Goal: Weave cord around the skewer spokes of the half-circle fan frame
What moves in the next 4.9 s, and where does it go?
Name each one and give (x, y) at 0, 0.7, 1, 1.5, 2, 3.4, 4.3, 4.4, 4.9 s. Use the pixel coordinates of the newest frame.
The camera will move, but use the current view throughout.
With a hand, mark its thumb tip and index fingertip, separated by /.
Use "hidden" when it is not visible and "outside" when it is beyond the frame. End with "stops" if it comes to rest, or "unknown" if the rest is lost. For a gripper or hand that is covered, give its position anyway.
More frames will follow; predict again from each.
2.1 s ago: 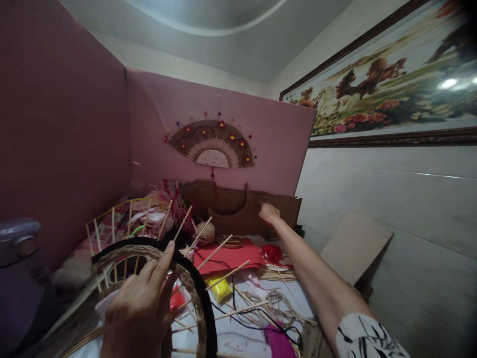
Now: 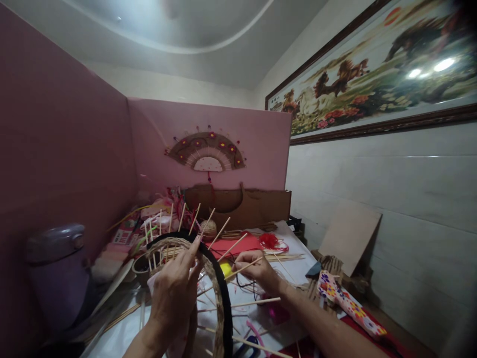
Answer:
half-circle woven fan frame with skewer spokes: (184, 293) (184, 297) (185, 297) (187, 297) (186, 295) (190, 295) (174, 294) (173, 295) (166, 301)
black cord: (240, 273) (264, 263) (268, 263) (254, 273) (258, 264) (242, 276) (263, 274) (266, 275) (246, 281)
left hand: (199, 261)/(198, 237) (199, 265)/(204, 243) (198, 268)/(205, 244) (200, 267)/(204, 244) (202, 265)/(200, 241) (198, 265)/(209, 242) (187, 266)/(201, 241) (187, 266)/(200, 241) (183, 264)/(189, 240)
right hand: (235, 264)/(235, 273) (256, 243)/(260, 253) (255, 237)/(261, 249) (253, 272)/(259, 277) (255, 263)/(260, 268) (236, 274)/(242, 280) (250, 266)/(250, 269) (251, 266)/(252, 270) (250, 282)/(248, 288)

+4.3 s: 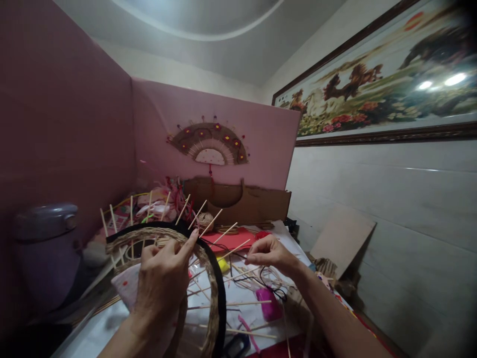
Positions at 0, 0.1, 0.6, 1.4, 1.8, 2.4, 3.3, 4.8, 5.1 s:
half-circle woven fan frame with skewer spokes: (168, 283) (166, 285) (159, 290) (162, 290) (162, 288) (172, 262) (176, 232) (163, 230) (163, 231)
black cord: (259, 271) (263, 271) (242, 276) (238, 286) (246, 286) (263, 264) (255, 254) (252, 250) (250, 250)
left hand: (182, 257)/(198, 232) (182, 257)/(198, 233) (179, 254)/(186, 230) (177, 254)/(183, 229) (175, 253)/(181, 229) (191, 232)/(190, 213) (187, 207)/(187, 190) (179, 204)/(170, 188) (178, 205)/(169, 189)
right hand: (247, 261)/(247, 265) (248, 262)/(248, 266) (247, 277)/(244, 283) (243, 296)/(236, 292) (254, 292)/(247, 292) (265, 268)/(265, 273) (263, 254)/(258, 260) (259, 253)/(252, 256) (259, 259)/(251, 262)

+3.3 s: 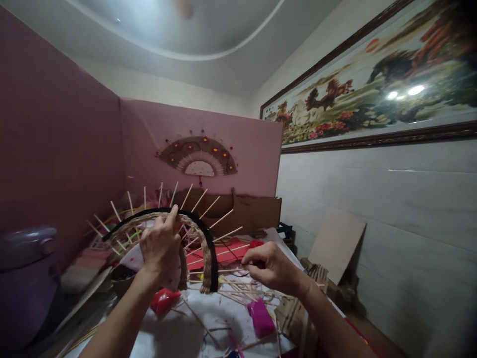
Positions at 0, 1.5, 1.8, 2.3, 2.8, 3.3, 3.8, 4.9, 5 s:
half-circle woven fan frame with skewer spokes: (162, 249) (150, 248) (150, 248) (152, 246) (152, 246) (153, 246) (159, 242) (153, 241) (153, 241)
black cord: (243, 266) (239, 262) (237, 263) (226, 278) (251, 254) (240, 264) (227, 279) (252, 239) (246, 247)
left hand: (174, 222)/(174, 204) (167, 220)/(157, 204) (166, 220)/(157, 204) (160, 221)/(154, 209) (160, 219)/(154, 207) (159, 219)/(155, 207) (163, 217)/(158, 205) unknown
right hand: (250, 265)/(246, 273) (247, 266)/(240, 269) (245, 272)/(238, 275) (241, 285)/(237, 291) (257, 261)/(253, 262) (245, 266)/(243, 273) (234, 281)/(229, 286) (255, 242)/(254, 244) (248, 246)/(247, 251)

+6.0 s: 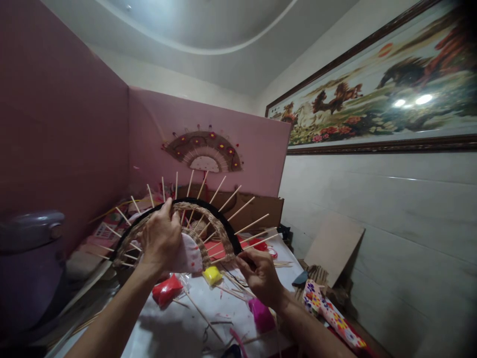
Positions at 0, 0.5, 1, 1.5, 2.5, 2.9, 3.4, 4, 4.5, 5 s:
half-circle woven fan frame with skewer spokes: (177, 236) (183, 234) (188, 232) (188, 231) (189, 232) (191, 233) (188, 233) (198, 234) (206, 235) (214, 234)
black cord: (237, 259) (241, 253) (250, 245) (250, 246) (251, 268) (250, 267) (251, 267) (242, 274) (238, 276) (242, 274)
left hand: (177, 211)/(172, 198) (184, 213)/(172, 200) (186, 216)/(175, 201) (186, 216)/(175, 201) (187, 217)/(176, 201) (188, 218)/(176, 201) (189, 218)/(177, 199) (195, 219)/(181, 200) (202, 222)/(187, 201) (204, 224)/(197, 199)
right hand: (237, 260)/(238, 269) (241, 254)/(242, 264) (250, 250)/(251, 231) (250, 250)/(249, 234) (257, 240)/(260, 238) (256, 239)/(255, 242) (254, 241)/(256, 242) (241, 249)/(240, 249) (232, 261)/(236, 264) (238, 250)/(237, 253)

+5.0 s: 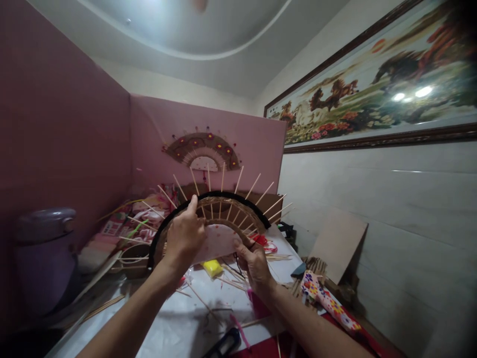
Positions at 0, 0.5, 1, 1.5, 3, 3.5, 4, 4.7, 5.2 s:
half-circle woven fan frame with skewer spokes: (212, 227) (220, 223) (228, 214) (234, 209) (239, 221) (241, 224) stops
black cord: (238, 263) (242, 264) (247, 257) (247, 263) (255, 258) (259, 252) stops
left hand: (203, 217)/(195, 195) (204, 211)/(203, 204) (222, 219)/(213, 228) (204, 213)/(199, 218) (154, 179)/(148, 174) (177, 194)/(169, 201) unknown
right hand: (235, 240)/(235, 244) (241, 238)/(249, 249) (249, 233)/(259, 243) (257, 227)/(265, 238) (266, 226)/(273, 230) (266, 225)/(270, 229) (267, 224)/(275, 230) stops

